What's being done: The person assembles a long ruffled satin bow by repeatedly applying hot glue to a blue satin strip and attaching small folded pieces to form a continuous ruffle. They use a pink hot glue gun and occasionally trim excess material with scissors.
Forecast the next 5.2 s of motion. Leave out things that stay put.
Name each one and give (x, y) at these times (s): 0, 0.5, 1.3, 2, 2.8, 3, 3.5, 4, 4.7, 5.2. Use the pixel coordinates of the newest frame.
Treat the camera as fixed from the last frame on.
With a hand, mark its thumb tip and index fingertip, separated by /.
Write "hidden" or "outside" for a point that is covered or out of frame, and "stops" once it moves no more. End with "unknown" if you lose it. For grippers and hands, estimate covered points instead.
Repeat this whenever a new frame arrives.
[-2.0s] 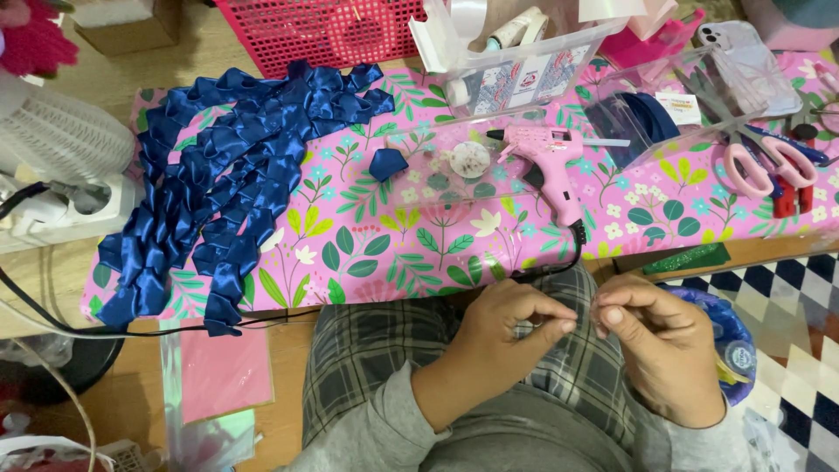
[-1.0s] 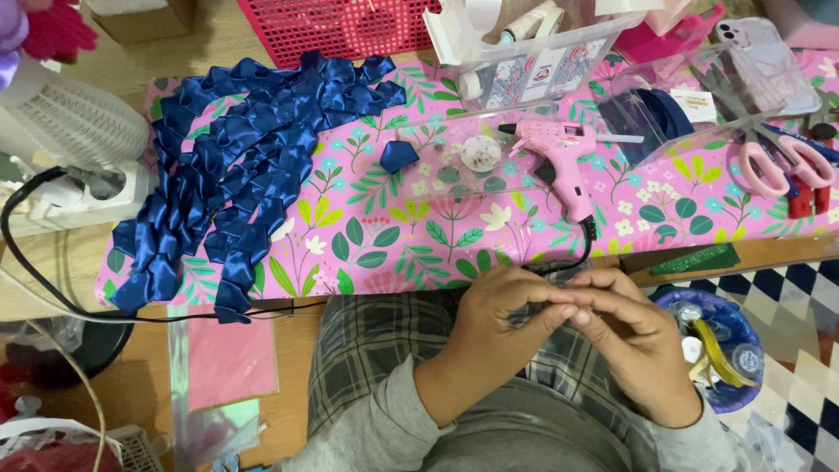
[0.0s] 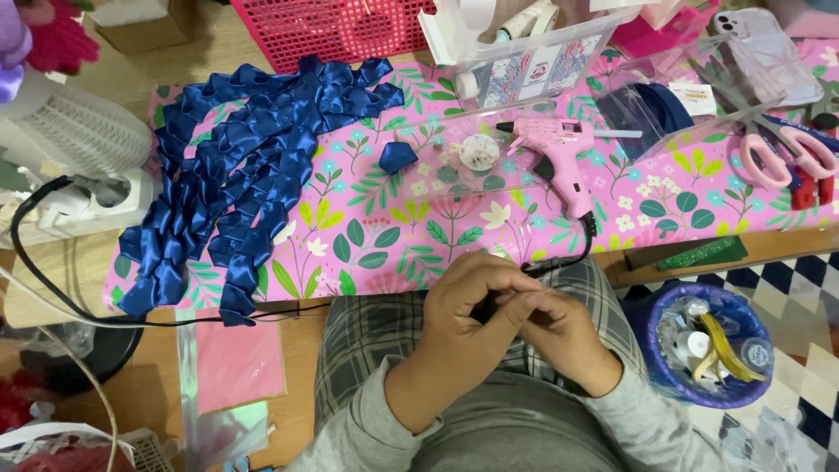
left hand: (535, 290)/(535, 289) (566, 307)/(561, 304) (542, 291)/(546, 285) (554, 304)/(549, 274) (577, 321)/(573, 303) (583, 325)/(579, 307) (541, 289)/(545, 285) (255, 238)/(259, 235) (602, 347)/(618, 334) (578, 342)/(587, 342)
right hand: (512, 317)/(506, 302) (573, 309)/(569, 283) (659, 311)/(586, 248) (554, 325)/(571, 281) (621, 296)/(608, 294) (607, 300)/(593, 296) (578, 316)/(587, 280) (750, 271)/(767, 253) (627, 342)/(630, 325) (788, 353)/(796, 356)

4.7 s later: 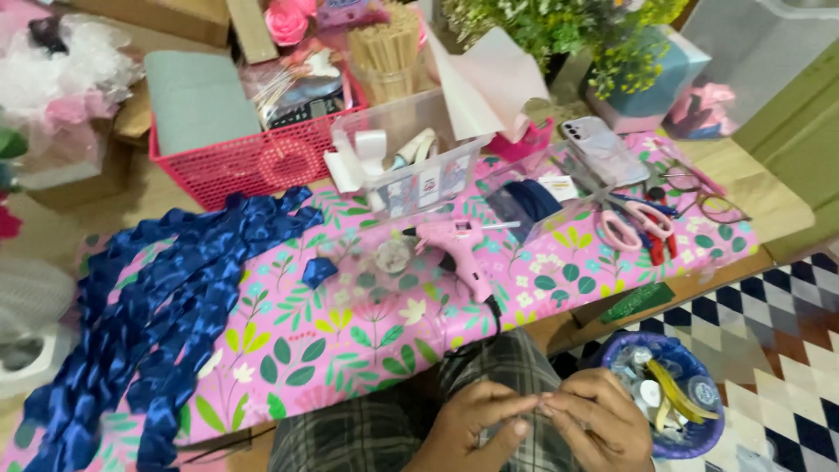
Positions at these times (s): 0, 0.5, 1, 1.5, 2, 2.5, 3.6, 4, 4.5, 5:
bunch of blue satin ruffle strips: (151, 295) (151, 295) (151, 295) (151, 295) (151, 295) (151, 295) (245, 298) (225, 318) (235, 318) (246, 325)
long blue satin ruffle strip: (199, 338) (199, 338) (271, 328) (297, 310) (315, 316) (325, 320) (289, 316) (279, 326) (269, 328) (273, 341)
left hand: (522, 411)/(539, 395) (515, 410)/(525, 408) (450, 383)/(463, 367) (401, 426)/(383, 425) unknown
right hand: (547, 402)/(544, 386) (708, 381)/(715, 382) (620, 316)/(605, 289) unknown

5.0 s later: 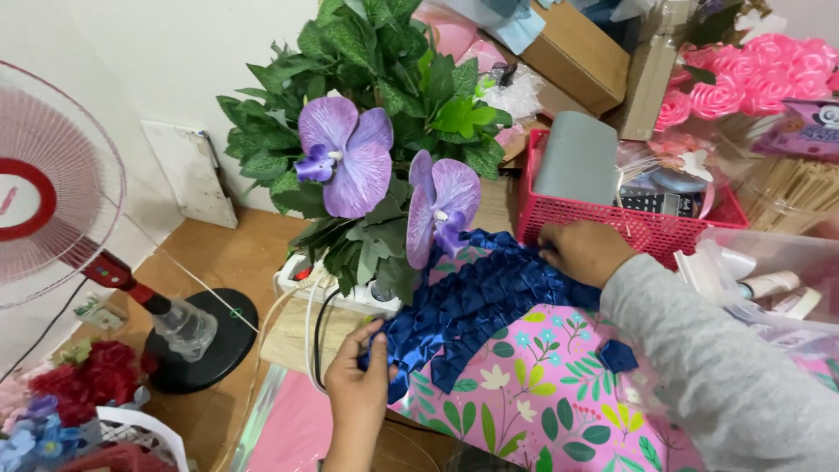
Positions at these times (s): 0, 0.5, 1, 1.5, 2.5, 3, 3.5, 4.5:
pink hot glue gun: (806, 393) (806, 393) (806, 393) (806, 393) (806, 393) (806, 393) (806, 393) (734, 375)
bunch of blue satin ruffle strips: (475, 299) (460, 299) (476, 300) (418, 254) stops
long blue satin ruffle strip: (478, 324) (469, 323) (480, 324) (414, 289) stops
small rectangular blue satin piece: hidden hidden hidden hidden (838, 380) outside (586, 405) (578, 393)
left hand: (382, 339)/(381, 322) (420, 358)/(433, 338) (423, 350)/(427, 322) (470, 366)/(467, 337) (531, 380)/(534, 356) (545, 375)/(549, 356) (612, 469)/(627, 456) (585, 441)/(581, 413)
right hand: (543, 255)/(544, 244) (519, 274)/(518, 264) (531, 299)/(516, 285) (802, 289)/(803, 254) (827, 384)/(832, 358) outside (593, 403)/(569, 359) (707, 398)/(743, 400)

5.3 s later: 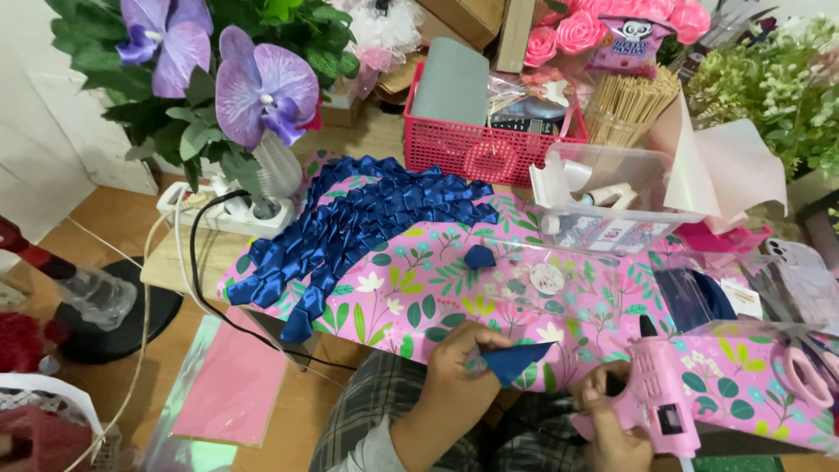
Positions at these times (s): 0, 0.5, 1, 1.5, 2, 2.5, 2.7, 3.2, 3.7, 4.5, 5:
pink hot glue gun: (658, 391) (591, 406) (579, 407) (589, 404) (588, 407) (596, 406) (591, 414) (597, 412) (600, 404) (558, 424) (551, 429)
small rectangular blue satin piece: (514, 359) (526, 373) (533, 362) (540, 367) (543, 356) (537, 362) (530, 376) (527, 371) (526, 375) (513, 338) (515, 340)
left hand: (514, 358)/(510, 348) (517, 347)/(512, 349) (533, 357)/(538, 352) (541, 358)/(544, 349) (540, 360)/(542, 350) (539, 357)/(545, 344) (534, 357)/(542, 350) (528, 351)/(531, 359) (529, 353)/(530, 364) (504, 324)/(472, 354) (509, 328)/(481, 359)
right hand: (586, 386)/(599, 395) (568, 373)/(536, 379) (554, 404)/(552, 377) (557, 407)/(558, 373) (555, 411)/(560, 375) (557, 405)/(560, 372) (580, 376)/(592, 355) (562, 412)/(567, 374) (557, 404)/(564, 368) (518, 429)/(529, 436) (511, 433)/(524, 434)

